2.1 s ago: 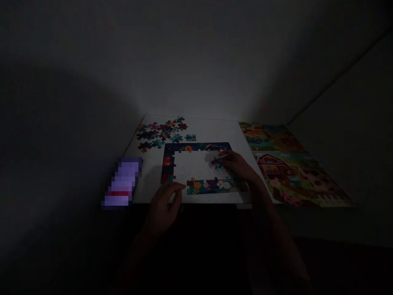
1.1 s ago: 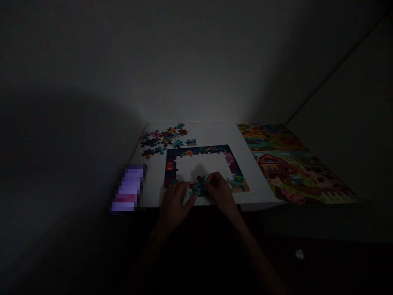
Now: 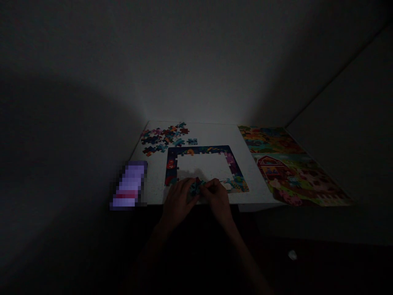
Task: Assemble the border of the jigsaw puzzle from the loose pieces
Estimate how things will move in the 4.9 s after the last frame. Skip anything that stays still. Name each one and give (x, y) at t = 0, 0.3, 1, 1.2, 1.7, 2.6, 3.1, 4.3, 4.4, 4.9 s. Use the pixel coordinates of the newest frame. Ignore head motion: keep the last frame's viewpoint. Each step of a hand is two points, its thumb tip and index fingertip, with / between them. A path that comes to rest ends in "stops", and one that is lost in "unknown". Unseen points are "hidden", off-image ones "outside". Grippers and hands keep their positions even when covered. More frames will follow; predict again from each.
teal and maroon edge puzzle piece: (195, 188) (194, 187) (186, 189) stops
left hand: (195, 194)/(196, 180) (194, 193)/(196, 181) (181, 195)/(188, 186) (182, 196)/(188, 187) stops
right hand: (201, 186)/(205, 189) (208, 185)/(208, 188) (217, 185)/(217, 185) stops

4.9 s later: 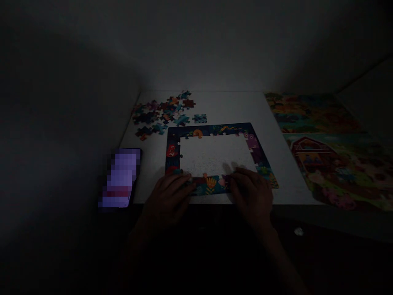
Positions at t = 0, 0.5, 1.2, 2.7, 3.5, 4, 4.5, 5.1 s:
blue-teal corner puzzle piece: (200, 119) (200, 119) (200, 119) (200, 119) (199, 118) (200, 119) (198, 119) (199, 132)
left hand: (185, 195)/(196, 186) (172, 188)/(179, 178) (169, 180)/(172, 168) (164, 172)/(174, 159) (165, 170)/(173, 159) stops
right hand: (232, 180)/(231, 176) (232, 180)/(230, 176) (230, 181)/(229, 175) (214, 127)/(212, 126) (202, 123)/(204, 114) (202, 123)/(206, 114) (202, 118)/(207, 114) (200, 134)/(202, 127)

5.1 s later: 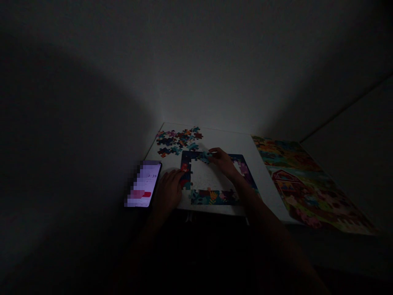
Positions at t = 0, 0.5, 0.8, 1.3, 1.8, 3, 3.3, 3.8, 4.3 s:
blue-teal corner puzzle piece: (208, 156) (200, 173) (196, 189) (193, 192) (188, 193) (186, 197) stops
left hand: (177, 183)/(184, 172) (175, 184)/(185, 175) (175, 185)/(185, 178) (183, 184)/(187, 182) (174, 189)/(185, 182) (180, 203)/(183, 189) (180, 204)/(185, 191) (180, 204)/(185, 193) (180, 205)/(187, 195)
right hand: (208, 157)/(209, 153) (203, 174)/(206, 172) (198, 193)/(201, 189) (196, 198)/(199, 193) (194, 198)/(189, 192) (187, 204)/(185, 198) (187, 204)/(185, 197) (198, 204)/(193, 198) (200, 202)/(199, 193)

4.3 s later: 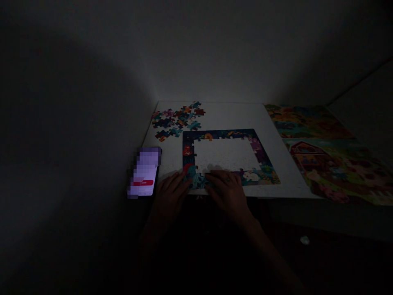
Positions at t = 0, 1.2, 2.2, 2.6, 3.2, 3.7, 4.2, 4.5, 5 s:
left hand: (185, 191)/(192, 180) (185, 191)/(192, 180) (197, 171)/(192, 157) (198, 172)/(192, 157) (197, 172)/(193, 157) (193, 175)/(196, 158) (193, 173)/(193, 157) stops
right hand: (207, 186)/(205, 176) (231, 181)/(228, 176) (270, 177)/(265, 170) (268, 179)/(264, 171) (273, 175)/(273, 166) (270, 179)/(266, 169) (270, 180)/(266, 172) (269, 182)/(266, 173) (264, 168)/(262, 166)

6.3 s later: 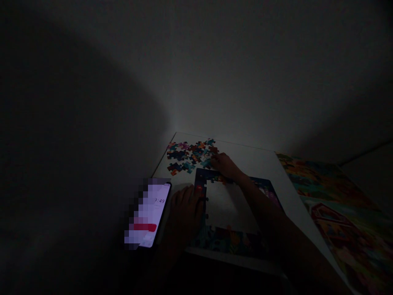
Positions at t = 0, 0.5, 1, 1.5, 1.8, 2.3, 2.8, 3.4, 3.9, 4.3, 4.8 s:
light teal puzzle piece: (207, 163) (209, 163) (214, 162) stops
left hand: (199, 201)/(201, 190) (197, 200)/(201, 190) (197, 200)/(201, 189) (196, 199)/(201, 189) (194, 199)/(201, 189) (192, 204)/(201, 190) (191, 202)/(201, 191) stops
right hand: (211, 161)/(210, 159) (207, 166)/(207, 158) (217, 165)/(215, 157) (213, 154)/(215, 147) (213, 154)/(216, 147) (200, 160)/(198, 158) (216, 152)/(214, 149) (217, 151)/(216, 149) (222, 147)/(218, 146) (223, 150)/(218, 146) (213, 153)/(214, 146)

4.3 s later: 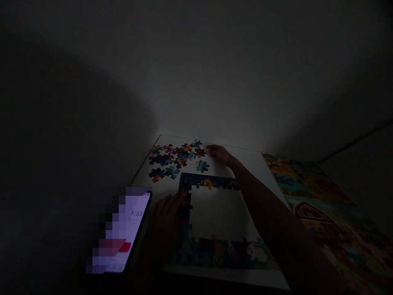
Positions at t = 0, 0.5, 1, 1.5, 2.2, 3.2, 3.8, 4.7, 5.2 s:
reddish-brown puzzle piece: (200, 152) (200, 152) (202, 152) (207, 152) (202, 195) (202, 222) (200, 228) (200, 230) (199, 232)
left hand: (171, 213)/(184, 196) (171, 213)/(183, 196) (172, 212)/(184, 197) (175, 212)/(185, 199) (177, 211)/(186, 203) (176, 212)/(185, 202) (193, 250)/(186, 218) (196, 251)/(188, 218) (195, 250)/(190, 221)
right hand: (210, 152)/(205, 149) (200, 155)/(201, 148) (202, 156)/(205, 151) (207, 151)/(214, 149) (204, 194)/(205, 180) (204, 220)/(202, 207) (203, 227)/(201, 215) (202, 226)/(196, 217) (200, 227)/(194, 223)

